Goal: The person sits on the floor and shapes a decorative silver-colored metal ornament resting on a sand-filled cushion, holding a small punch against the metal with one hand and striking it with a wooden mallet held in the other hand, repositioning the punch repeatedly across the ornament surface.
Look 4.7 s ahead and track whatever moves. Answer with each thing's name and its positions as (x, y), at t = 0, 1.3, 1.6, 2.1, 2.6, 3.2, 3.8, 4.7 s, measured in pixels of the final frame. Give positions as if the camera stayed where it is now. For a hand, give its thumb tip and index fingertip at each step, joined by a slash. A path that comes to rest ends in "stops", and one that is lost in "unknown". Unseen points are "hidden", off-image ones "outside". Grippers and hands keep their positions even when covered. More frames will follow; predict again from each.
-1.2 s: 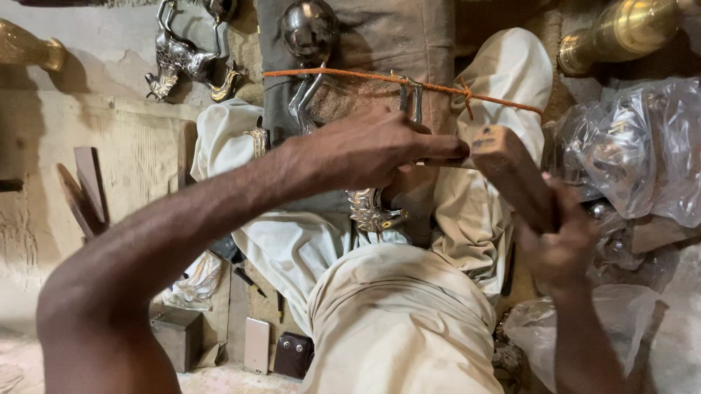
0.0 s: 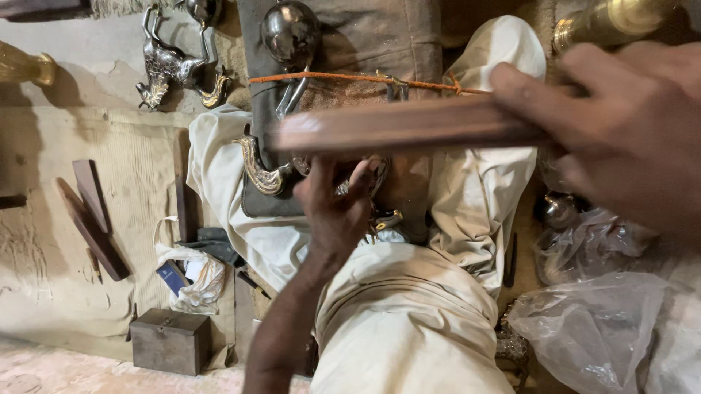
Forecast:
wooden mallet stick: (422, 125) (521, 69) (427, 94) (338, 144) (334, 140) (367, 116) (438, 112) (519, 208)
small metal punch: hidden (401, 134) hidden hidden hidden hidden hidden (436, 171)
left hand: (364, 165)/(352, 146) (371, 161)/(397, 123) (362, 158)/(354, 122) (359, 172)/(320, 151) (363, 167)/(335, 145) (371, 163)/(350, 143) (380, 162)/(371, 134) (410, 177)/(446, 163)
right hand: (554, 144)/(502, 78) (523, 146)/(522, 96) (513, 114)/(490, 61) (437, 115)/(391, 68) (470, 127)/(424, 82) (489, 125)/(442, 56) (517, 151)/(504, 89) (487, 233)/(506, 214)

